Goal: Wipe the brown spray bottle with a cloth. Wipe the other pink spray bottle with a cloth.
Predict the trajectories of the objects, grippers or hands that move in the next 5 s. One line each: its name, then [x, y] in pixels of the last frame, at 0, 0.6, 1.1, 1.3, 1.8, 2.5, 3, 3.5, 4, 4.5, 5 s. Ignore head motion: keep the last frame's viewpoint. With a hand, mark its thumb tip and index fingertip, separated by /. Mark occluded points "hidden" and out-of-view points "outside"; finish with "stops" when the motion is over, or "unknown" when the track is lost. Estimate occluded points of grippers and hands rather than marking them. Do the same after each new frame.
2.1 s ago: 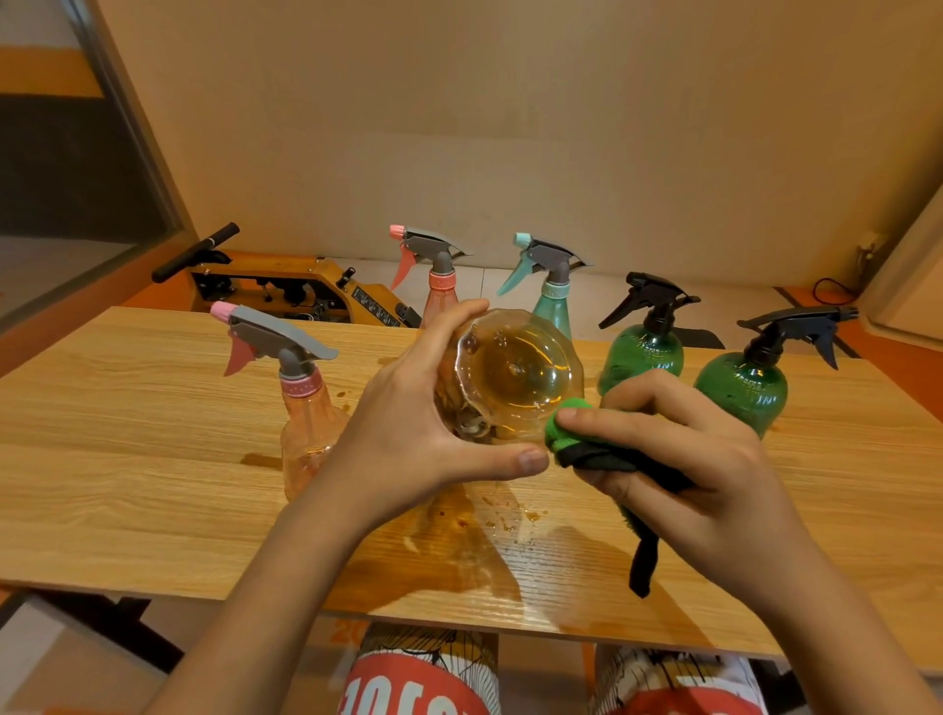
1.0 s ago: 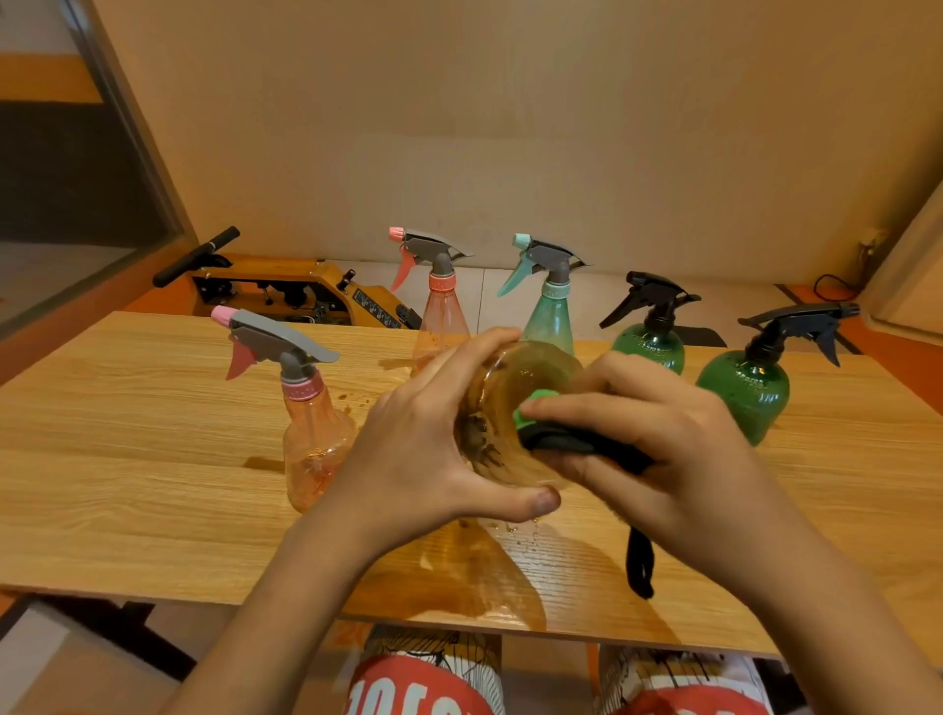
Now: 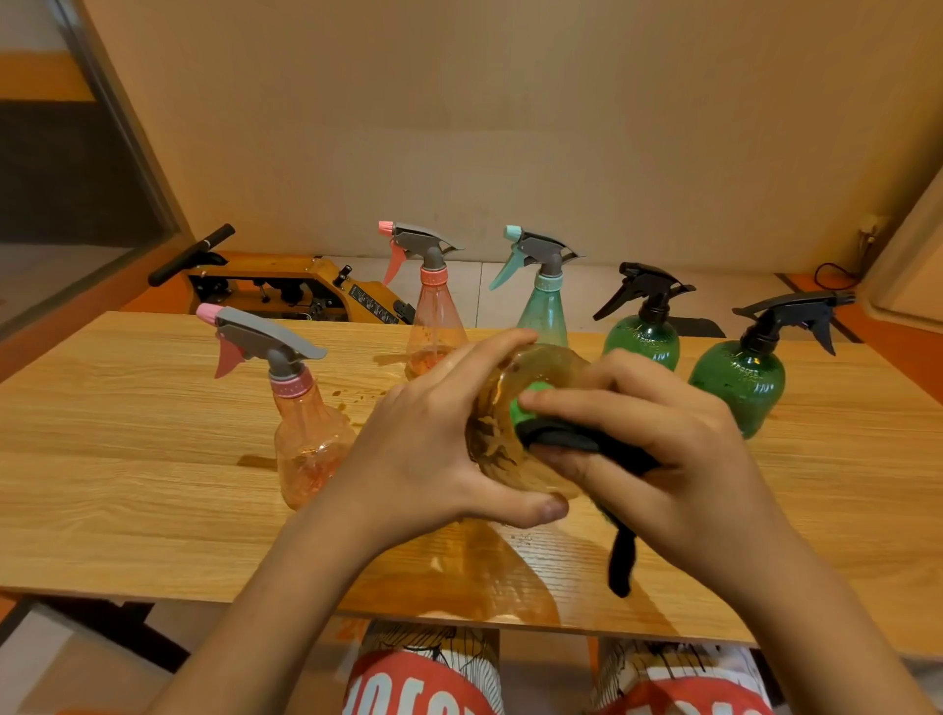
brown spray bottle: [519, 419] [528, 429] [531, 472] [526, 473] [500, 452] [437, 426] [419, 413] [427, 409] stops
green and black cloth: [586, 442] [634, 441] [609, 450] [607, 451] [569, 449] [490, 434] [469, 445] [515, 415] [535, 269] [534, 243] [565, 265]
left hand: [568, 518]/[544, 337] [553, 538]/[527, 337] [554, 536]/[519, 368] [466, 429]/[519, 384] [516, 508]/[487, 390] [457, 490]/[430, 376] [430, 487]/[405, 390] [415, 493]/[380, 393] [381, 223]/[384, 79] [412, 204]/[450, 141] [422, 246]/[459, 221]
right hand: [553, 438]/[527, 389] [590, 377]/[575, 363] [569, 391]/[554, 399] [570, 410]/[551, 386] [525, 405]/[521, 400] [457, 418]/[464, 378] [437, 433]/[443, 395] [474, 399]/[487, 355] [483, 261]/[485, 200] [484, 236]/[488, 188] [516, 256]/[520, 211]

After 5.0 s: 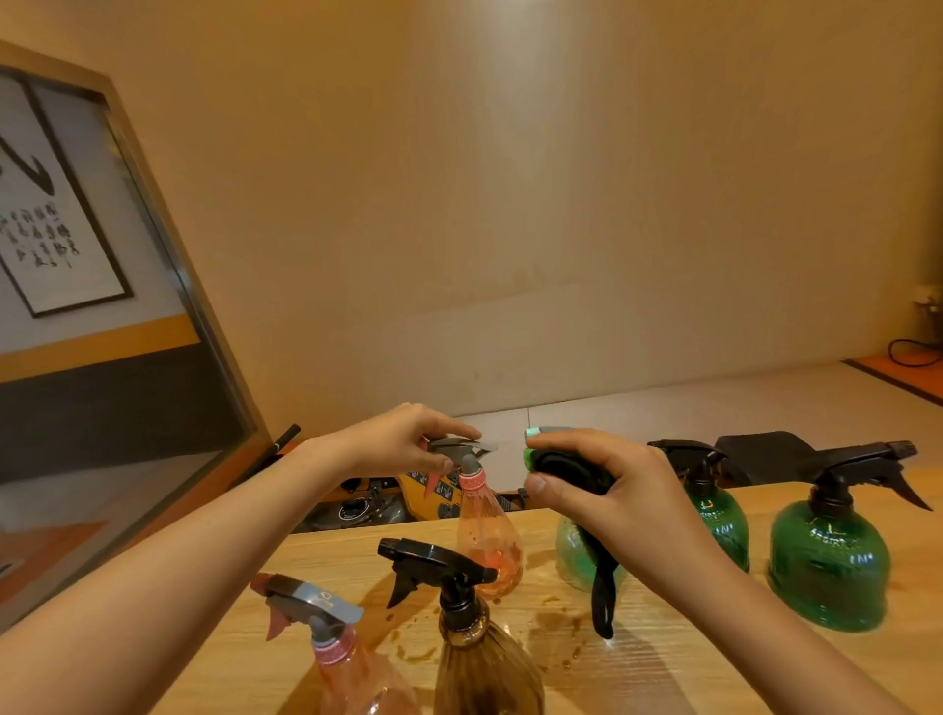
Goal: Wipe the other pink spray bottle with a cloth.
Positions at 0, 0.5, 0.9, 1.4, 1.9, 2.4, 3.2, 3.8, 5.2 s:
pink cone-shaped spray bottle: [483, 523] [482, 366] [573, 458] outside outside outside outside outside outside
green and black cloth: [579, 486] [608, 392] [673, 389] [796, 699] [798, 689] [748, 683] [714, 599] [725, 618] [710, 605]
left hand: [451, 460]/[482, 429] [425, 293]/[417, 247] [499, 284]/[496, 225] [632, 548]/[616, 497] [724, 687]/[597, 539] outside/[606, 592] outside/[600, 614] outside/[588, 604] outside/[652, 633]
right hand: [531, 485]/[526, 440] [545, 390]/[543, 335] [599, 388]/[592, 311] [683, 700]/[694, 600] [720, 660]/[722, 586] [689, 648]/[680, 592] [678, 593]/[665, 537] [684, 611]/[675, 551] [672, 598]/[657, 544]

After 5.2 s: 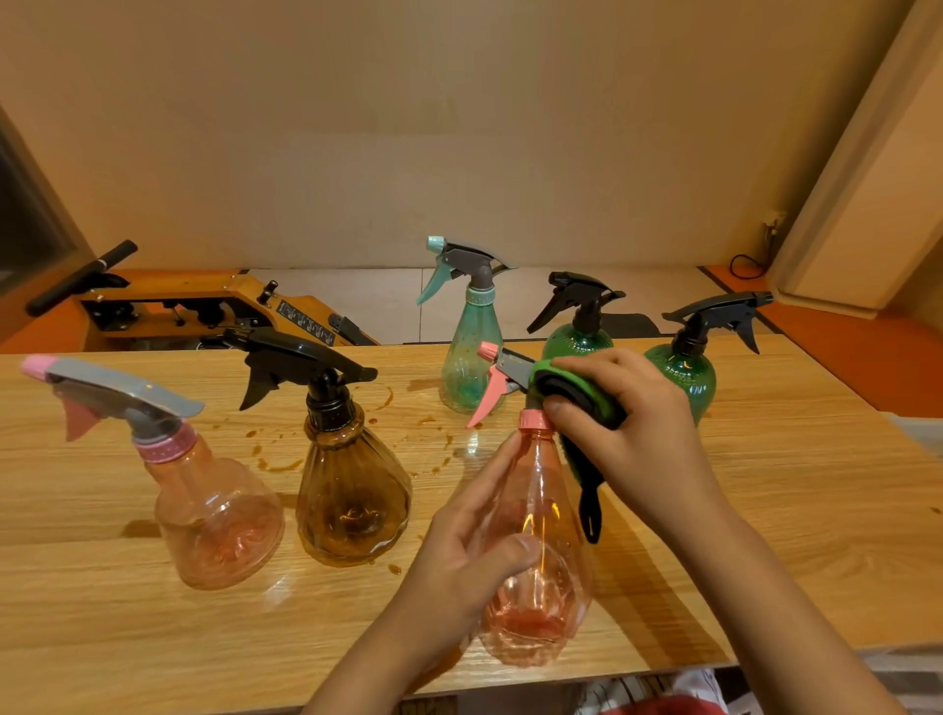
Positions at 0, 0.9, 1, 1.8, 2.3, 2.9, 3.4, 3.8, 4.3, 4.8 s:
pink cone-shaped spray bottle: [532, 513] [510, 531] [507, 533] [501, 535] [506, 540] stops
green and black cloth: [582, 410] [571, 423] [556, 442] [583, 445] [571, 442] [554, 483] [570, 451] [568, 446] [551, 419] [529, 403]
left hand: [549, 542]/[525, 434] [512, 570]/[510, 460] [507, 572]/[500, 460] [499, 582]/[491, 464] [501, 583]/[495, 468] [498, 581]/[487, 467] [499, 583]/[491, 467] [502, 586]/[491, 471] [499, 587]/[489, 465] [504, 592]/[501, 468]
right hand: [551, 404]/[546, 359] [542, 416]/[540, 376] [524, 435]/[518, 393] [554, 431]/[551, 396] [551, 437]/[546, 384] [513, 458]/[509, 402] [530, 441]/[532, 393] [525, 436]/[524, 405] [511, 410]/[508, 384] [489, 406]/[488, 375]

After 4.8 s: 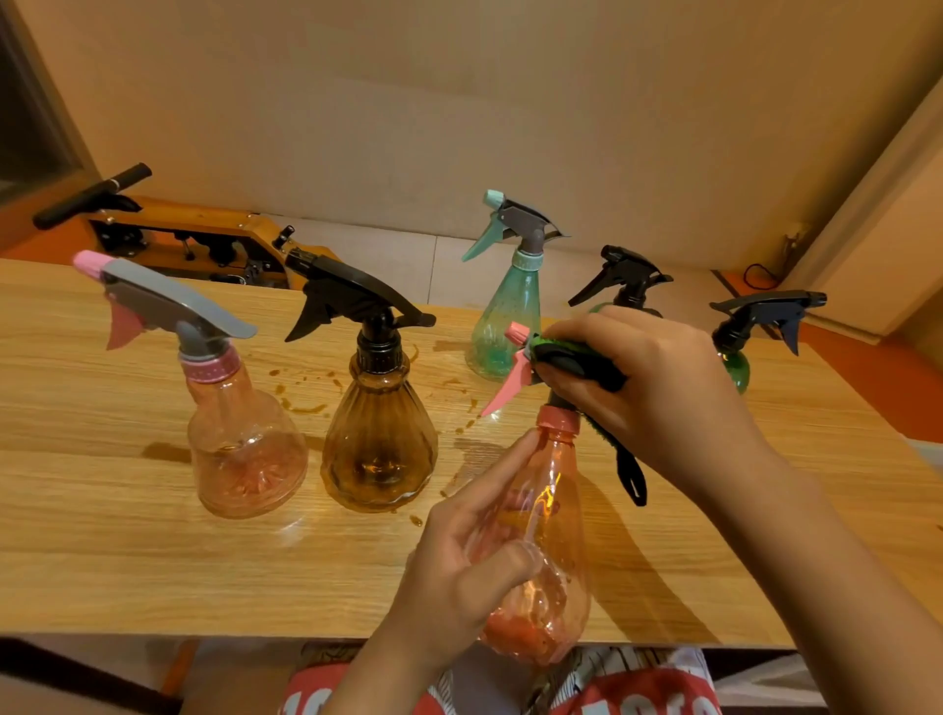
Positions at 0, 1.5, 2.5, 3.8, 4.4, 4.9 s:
green and black cloth: [586, 372] [602, 385] [589, 357] [576, 412] [611, 393] [629, 424]
left hand: [542, 553]/[547, 434] [560, 537]/[540, 434] [562, 551]/[555, 443] [562, 546]/[556, 446] stops
right hand: [546, 369]/[544, 339] [557, 369]/[557, 352] [545, 346]/[544, 319] [532, 410]/[523, 374] [573, 385]/[563, 353] [588, 410]/[586, 381]

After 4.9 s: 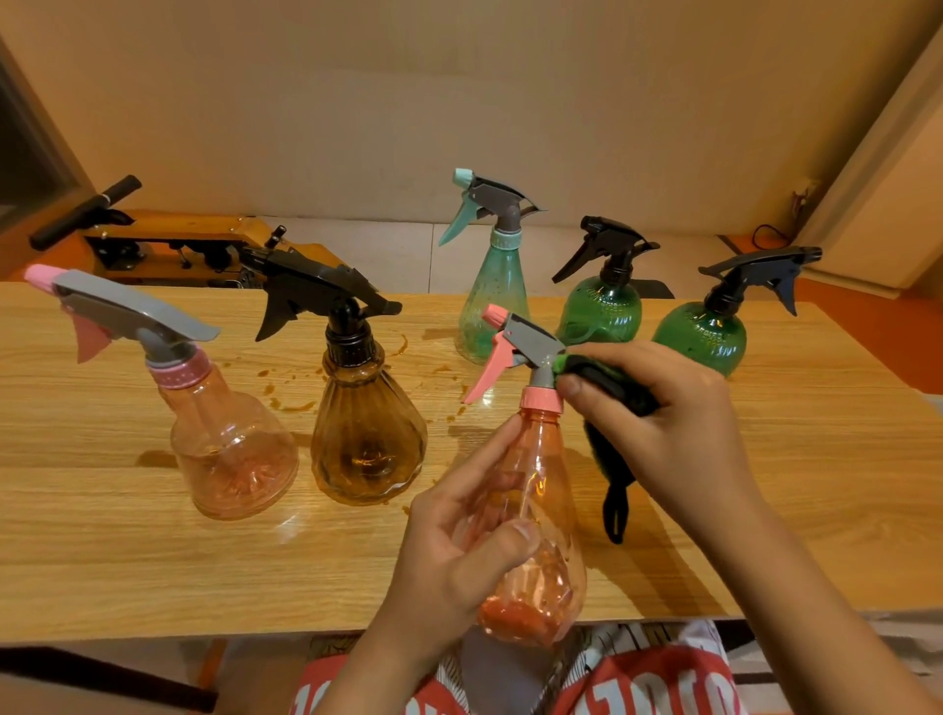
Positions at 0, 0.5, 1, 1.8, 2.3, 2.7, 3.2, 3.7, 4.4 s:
green and black cloth: [610, 398] [599, 430] [596, 427] [608, 361] [613, 348] [605, 371] [630, 374] [601, 390] [611, 362]
left hand: [538, 526]/[521, 424] [532, 511]/[527, 406] [544, 529]/[532, 409] [548, 525]/[532, 405] [558, 532]/[536, 404] [557, 530]/[532, 405] [556, 527]/[535, 407] [552, 529]/[527, 410] [557, 520]/[525, 398]
right hand: [567, 386]/[564, 357] [566, 405]/[566, 376] [564, 403]/[560, 373] [555, 344]/[566, 311] [570, 338]/[563, 299] [564, 363]/[558, 331] [563, 373]/[553, 349] [545, 378]/[536, 355] [555, 365]/[538, 339]

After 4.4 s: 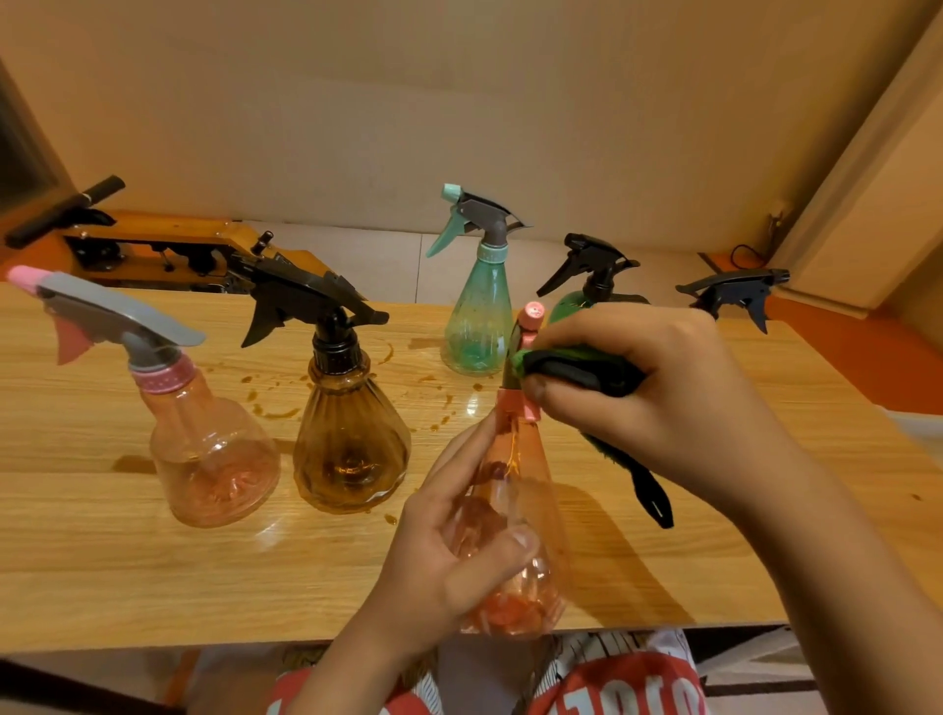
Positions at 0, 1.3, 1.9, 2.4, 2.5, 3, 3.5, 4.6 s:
green and black cloth: [589, 376] [629, 399] [616, 420] [604, 389] [590, 397] [592, 423] [587, 344] [576, 362]
left hand: [536, 530]/[507, 409] [520, 546]/[499, 407] [531, 534]/[492, 401] [539, 540]/[488, 402] [532, 536]/[479, 401] [531, 529]/[486, 398] [545, 537]/[490, 401] [539, 534]/[486, 404]
right hand: [536, 378]/[520, 352] [577, 400]/[568, 368] [575, 411]/[576, 383] [559, 378]/[563, 350] [549, 391]/[553, 359] [554, 417]/[557, 385] [570, 335]/[570, 292] [564, 354]/[563, 312]

